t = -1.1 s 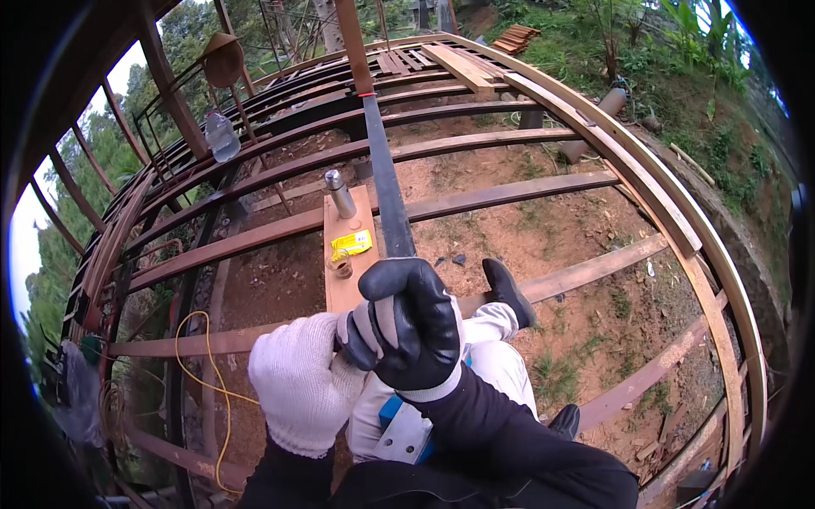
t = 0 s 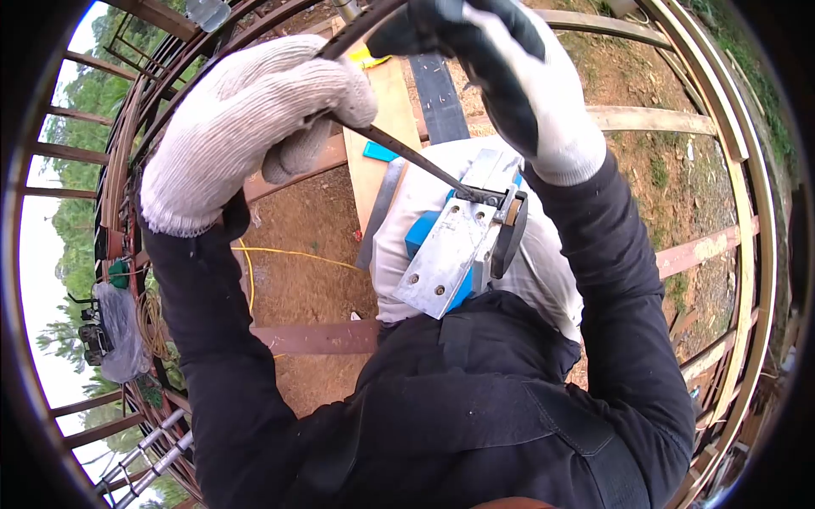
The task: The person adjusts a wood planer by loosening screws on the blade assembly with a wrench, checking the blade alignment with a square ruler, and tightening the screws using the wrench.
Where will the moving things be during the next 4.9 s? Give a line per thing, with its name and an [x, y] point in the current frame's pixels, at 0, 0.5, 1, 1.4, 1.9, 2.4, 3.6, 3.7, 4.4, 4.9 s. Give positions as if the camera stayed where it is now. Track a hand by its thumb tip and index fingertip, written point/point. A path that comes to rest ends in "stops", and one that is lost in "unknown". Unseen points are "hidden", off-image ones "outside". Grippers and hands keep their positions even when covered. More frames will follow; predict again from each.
dark metal T-handle socket wrench: [376, 135] [389, 155] [352, 149] [346, 151] [351, 160] [284, 133] [344, 115] [345, 110] [345, 91] [341, 107]
left hand: [330, 75]/[345, 103] [311, 112]/[349, 59] [264, 139]/[302, 71] [242, 201]/[327, 98] [211, 88]/[271, 66] [128, 79]/[157, 49] [224, 73]/[316, 18] [219, 79]/[310, 22] [234, 51]/[335, 5] [209, 97]/[317, 35]
right hand: [451, 14]/outside [528, 150]/[520, 134] [529, 154]/[523, 143] [528, 157]/[522, 147] [528, 157]/[522, 148] [518, 173]/[510, 141] [453, 190]/[442, 166] [451, 188]/[443, 164] [450, 184]/[444, 150] [450, 189]/[439, 158]

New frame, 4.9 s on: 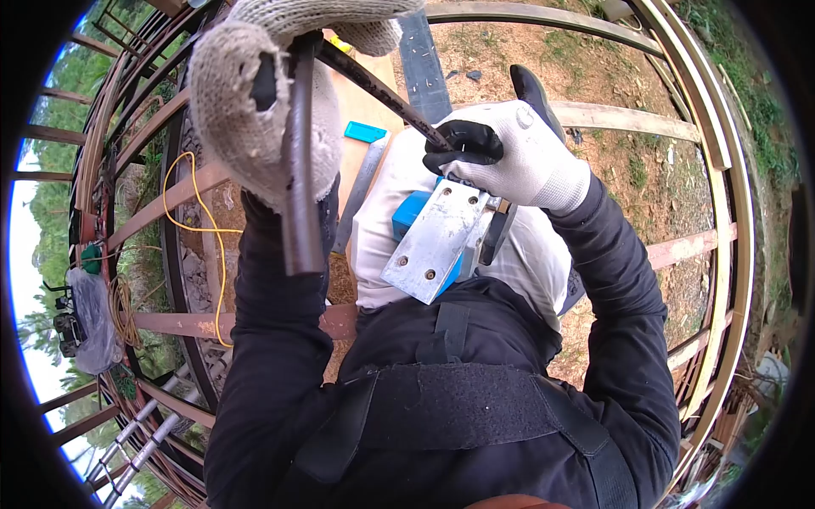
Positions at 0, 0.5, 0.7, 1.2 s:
dark metal T-handle socket wrench: [350, 69] [359, 98] [354, 85] [358, 90]
left hand: [224, 21]/outside outside outside [234, 28]/outside
right hand: [447, 168]/[437, 137] [429, 161]/[422, 135] [420, 155]/[408, 123] [415, 159]/[403, 127]

